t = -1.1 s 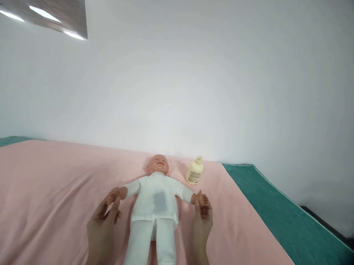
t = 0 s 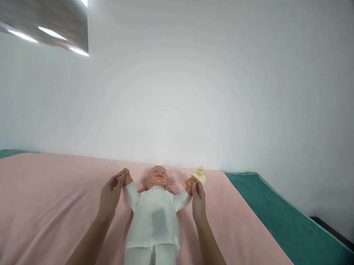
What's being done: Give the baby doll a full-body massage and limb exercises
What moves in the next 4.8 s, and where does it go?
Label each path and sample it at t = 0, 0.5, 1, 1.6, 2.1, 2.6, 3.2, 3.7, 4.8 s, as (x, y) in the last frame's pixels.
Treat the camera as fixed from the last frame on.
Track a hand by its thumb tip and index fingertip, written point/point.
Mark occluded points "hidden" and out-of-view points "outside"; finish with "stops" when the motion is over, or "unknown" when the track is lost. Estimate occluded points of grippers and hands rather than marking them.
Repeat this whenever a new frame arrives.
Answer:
baby doll in white outfit: (155, 221) (155, 217) (155, 219) (154, 232) (152, 236) (154, 223) (153, 221) (153, 233) (153, 233)
left hand: (124, 174)/(124, 173) (141, 174)/(139, 184) (139, 171)/(137, 171) (110, 239)/(108, 230) (108, 247)/(106, 229) (135, 174)/(132, 172) (140, 174)/(139, 174) (132, 192)/(123, 181) (118, 206)/(108, 193)
right hand: (193, 181)/(191, 176) (177, 174)/(175, 179) (180, 176)/(179, 173) (187, 240)/(189, 220) (190, 238)/(191, 221) (184, 177)/(181, 174) (176, 175)/(173, 176) (181, 197)/(184, 187) (190, 203)/(188, 192)

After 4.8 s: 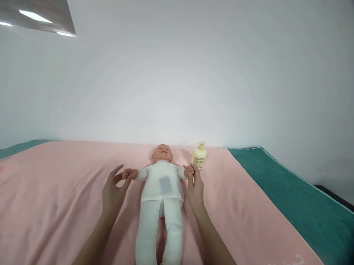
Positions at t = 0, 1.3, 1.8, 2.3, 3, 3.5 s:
left hand: (131, 174)/(122, 166) (141, 161)/(135, 155) (131, 211)/(131, 201) (133, 195)/(129, 185) (147, 151)/(147, 157) (142, 151)/(141, 152)
right hand: (191, 170)/(190, 163) (183, 161)/(185, 155) (188, 199)/(192, 186) (191, 185)/(191, 176) (180, 151)/(177, 153) (179, 154)/(177, 150)

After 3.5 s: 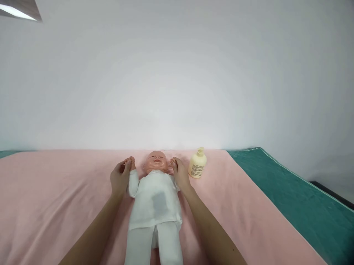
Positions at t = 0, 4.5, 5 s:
baby doll in white outfit: (155, 207) (154, 216) (155, 212)
left hand: (130, 161)/(130, 161) (90, 205)/(90, 198) unknown
right hand: (174, 162)/(172, 156) (203, 191)/(206, 191) (208, 189)/(209, 186)

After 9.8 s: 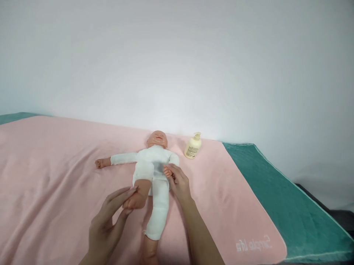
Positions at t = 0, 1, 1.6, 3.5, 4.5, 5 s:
right hand: (170, 174)/(167, 166) (199, 165)/(197, 168) (190, 165)/(194, 161) (183, 170)/(185, 161) (198, 165)/(197, 166) (199, 165)/(194, 169)

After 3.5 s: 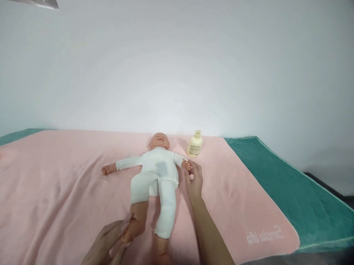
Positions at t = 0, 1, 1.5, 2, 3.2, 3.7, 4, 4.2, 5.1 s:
right hand: (187, 169)/(188, 160) (201, 162)/(200, 164) (202, 162)/(198, 167) (178, 170)/(178, 161) (200, 164)/(200, 167) (201, 163)/(200, 166) (189, 165)/(190, 159) (174, 172)/(170, 165) (202, 162)/(201, 166)

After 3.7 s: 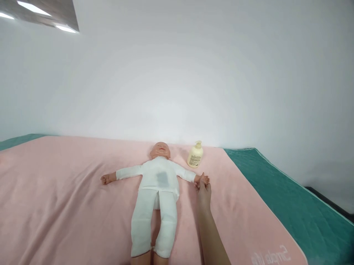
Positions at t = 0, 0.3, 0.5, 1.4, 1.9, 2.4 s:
right hand: (202, 174)/(200, 177) (190, 176)/(191, 170) (175, 183)/(171, 176) (203, 174)/(202, 178) (201, 174)/(201, 177) (179, 181)/(178, 173)

